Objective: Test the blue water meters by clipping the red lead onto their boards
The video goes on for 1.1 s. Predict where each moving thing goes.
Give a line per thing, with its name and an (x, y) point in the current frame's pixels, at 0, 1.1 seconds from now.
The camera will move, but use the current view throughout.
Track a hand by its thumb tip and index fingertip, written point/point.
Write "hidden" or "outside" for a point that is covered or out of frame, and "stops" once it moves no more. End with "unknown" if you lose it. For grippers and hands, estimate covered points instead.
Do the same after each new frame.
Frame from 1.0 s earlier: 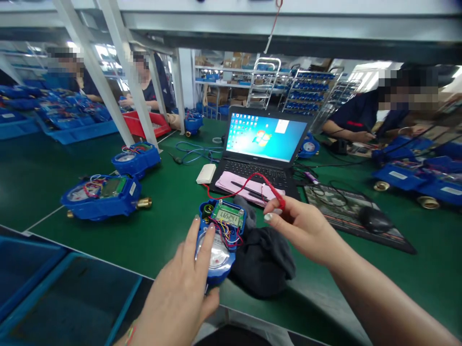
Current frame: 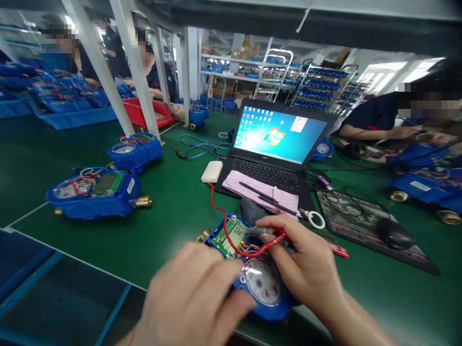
left hand: (246, 283)/(240, 266) (232, 279)/(221, 225)

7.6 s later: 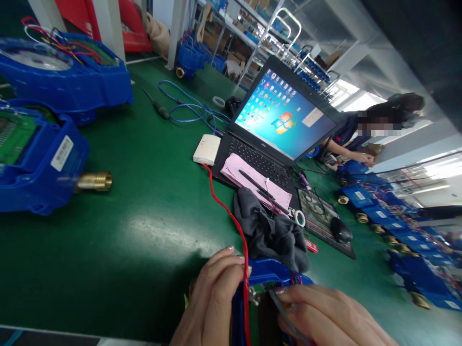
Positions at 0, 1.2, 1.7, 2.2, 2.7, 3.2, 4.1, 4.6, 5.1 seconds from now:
blue water meter with open display board: hidden hidden hidden hidden (289, 312) (284, 304) (284, 306) (284, 306) (287, 302)

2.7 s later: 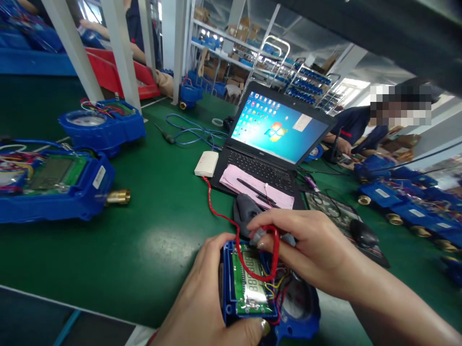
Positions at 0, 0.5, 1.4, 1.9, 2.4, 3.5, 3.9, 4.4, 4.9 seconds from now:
blue water meter with open display board: (269, 293) (267, 290) (268, 292) (268, 292) (269, 289) (268, 287) (269, 284) (264, 280) (269, 286)
red test lead with grey pin connector: (271, 238) (272, 236) (272, 235) (273, 235) (272, 234) (263, 235) stops
left hand: (255, 309)/(239, 240) (252, 308)/(236, 238) (256, 310)/(240, 243) (256, 315)/(241, 245) (256, 305)/(242, 243) (257, 302)/(243, 242) (254, 298)/(244, 242) (265, 303)/(235, 236) (254, 306)/(240, 237)

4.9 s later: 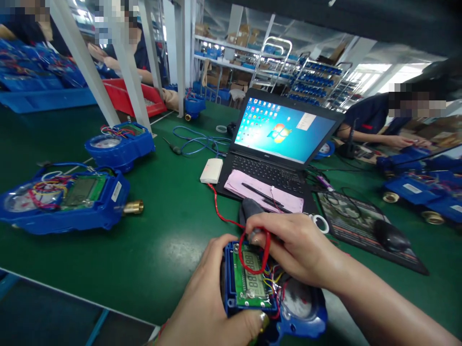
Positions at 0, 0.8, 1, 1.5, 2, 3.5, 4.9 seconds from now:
blue water meter with open display board: (271, 291) (261, 294) (257, 294) (260, 295) (254, 280) stops
red test lead with grey pin connector: (262, 237) (271, 216) (274, 216) (283, 229) (289, 236) (285, 191) (273, 207)
red lighter: hidden (353, 257) (353, 257) (353, 257) (353, 257) (353, 257) (344, 232)
left hand: (257, 310)/(242, 242) (263, 326)/(236, 246) (272, 330)/(235, 248) (267, 315)/(238, 240) (280, 253)/(273, 268) (294, 180)/(286, 198) (286, 208)/(275, 208)
right hand: (260, 235)/(252, 243) (270, 214)/(267, 216) (276, 217)/(266, 219) (281, 225)/(275, 225) (300, 241)/(287, 232) (288, 195)/(266, 225) (329, 237)/(326, 236)

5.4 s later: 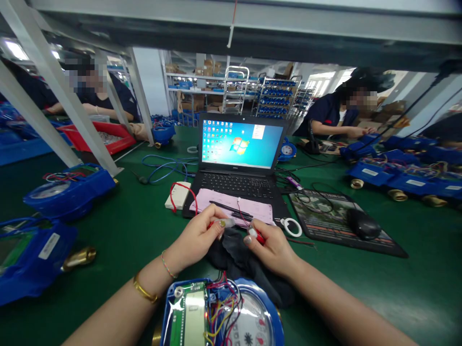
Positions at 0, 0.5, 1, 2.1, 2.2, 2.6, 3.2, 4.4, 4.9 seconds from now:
red test lead with grey pin connector: (220, 222) (226, 230) (229, 233) (229, 234) (229, 235) (230, 235) (226, 230) (228, 241) (223, 229)
red lighter: (256, 235) (255, 244) (253, 240) (253, 245) (254, 244) (254, 242) (253, 247) (250, 241) (258, 233)
left hand: (227, 221)/(226, 223) (233, 229)/(231, 233) (233, 233)/(232, 237) (232, 235)/(232, 239) (232, 236)/(232, 238) (232, 236)/(232, 237) (230, 229)/(228, 233) (235, 246)/(230, 245) (228, 234)/(220, 246)
right hand: (243, 236)/(255, 244) (246, 246)/(254, 252) (247, 242)/(254, 249) (247, 248)/(254, 254) (247, 245)/(255, 252) (247, 243)/(255, 251) (236, 259)/(242, 250) (243, 244)/(249, 252) (245, 235)/(248, 242)

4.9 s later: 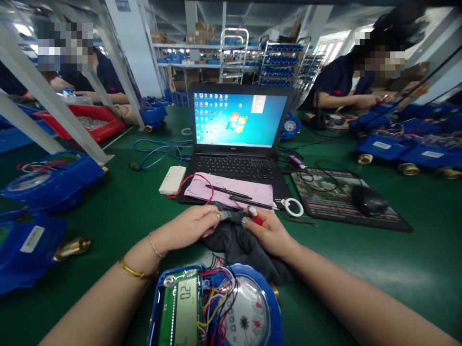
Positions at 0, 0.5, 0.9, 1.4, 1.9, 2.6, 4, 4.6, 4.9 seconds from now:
blue water meter with open display board: (212, 308) (212, 308) (212, 308) (212, 308) (212, 308) (212, 308) (212, 308) (219, 329) (200, 341)
red test lead with grey pin connector: (218, 214) (225, 221) (228, 223) (227, 220) (228, 221) (223, 210) (199, 252) (197, 248) (193, 277)
red lighter: (256, 216) (254, 218) (258, 213) (258, 216) (258, 218) (251, 221) hidden (285, 292) (285, 292)
left hand: (223, 219)/(215, 231) (231, 223)/(220, 235) (231, 224)/(219, 237) (231, 221)/(220, 235) (231, 223)/(221, 236) (223, 209)/(219, 227) (161, 294)/(179, 260) outside/(135, 304) outside/(139, 307)
right hand: (242, 219)/(245, 225) (240, 221)/(239, 225) (243, 216)/(244, 223) (244, 219)/(242, 223) (243, 222)/(241, 222) (248, 226)/(242, 210) (193, 283)/(200, 251) (195, 262)/(202, 248) (182, 300)/(187, 282)

